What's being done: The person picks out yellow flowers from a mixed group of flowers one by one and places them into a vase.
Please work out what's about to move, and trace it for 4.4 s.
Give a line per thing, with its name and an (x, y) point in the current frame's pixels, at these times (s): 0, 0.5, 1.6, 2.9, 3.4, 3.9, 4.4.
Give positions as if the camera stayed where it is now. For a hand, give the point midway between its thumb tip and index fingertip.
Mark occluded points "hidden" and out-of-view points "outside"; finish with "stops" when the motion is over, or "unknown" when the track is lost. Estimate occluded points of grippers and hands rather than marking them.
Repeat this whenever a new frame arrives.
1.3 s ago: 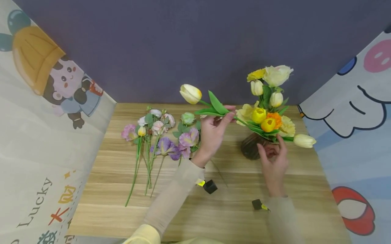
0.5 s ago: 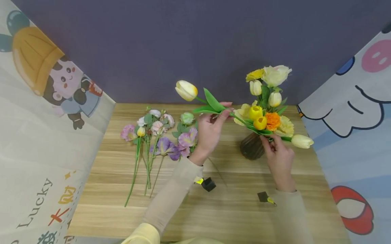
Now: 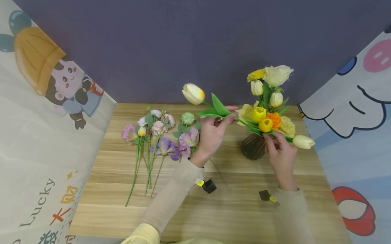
pale yellow tulip: (217, 110) (204, 107) (210, 113) (225, 116) (239, 118) (242, 106) (257, 103)
left hand: (237, 111) (228, 106) (234, 113) (249, 117) (258, 119) (259, 109) (270, 108)
right hand: (269, 136) (272, 135) (281, 147) (272, 142) (268, 135) stops

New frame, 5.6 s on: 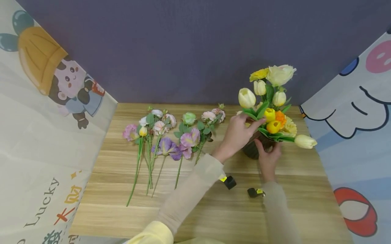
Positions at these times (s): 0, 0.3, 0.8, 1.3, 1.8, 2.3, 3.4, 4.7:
pale yellow tulip: (254, 113) (249, 120) (253, 119) stops
pale yellow tulip: (139, 157) (139, 157) (139, 157) (139, 157) (139, 157) (139, 157) (138, 153) (148, 135)
left hand: (267, 119) (262, 126) (260, 135) (227, 154) (191, 156) (148, 152) (139, 156) (152, 144)

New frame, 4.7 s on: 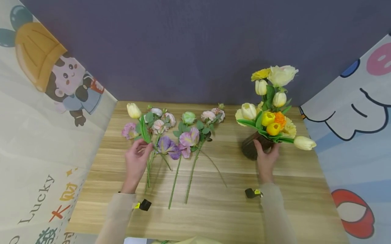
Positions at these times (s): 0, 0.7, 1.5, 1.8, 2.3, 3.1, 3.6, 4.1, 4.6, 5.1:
pale yellow tulip: (145, 136) (184, 132) (210, 125) (218, 122) (228, 122) (257, 127) (263, 131) (267, 133) (269, 127) (269, 127)
left hand: (151, 143) (191, 140) (217, 130) (227, 126) (237, 126) (260, 134) (269, 139) (272, 141) (253, 144) (229, 146)

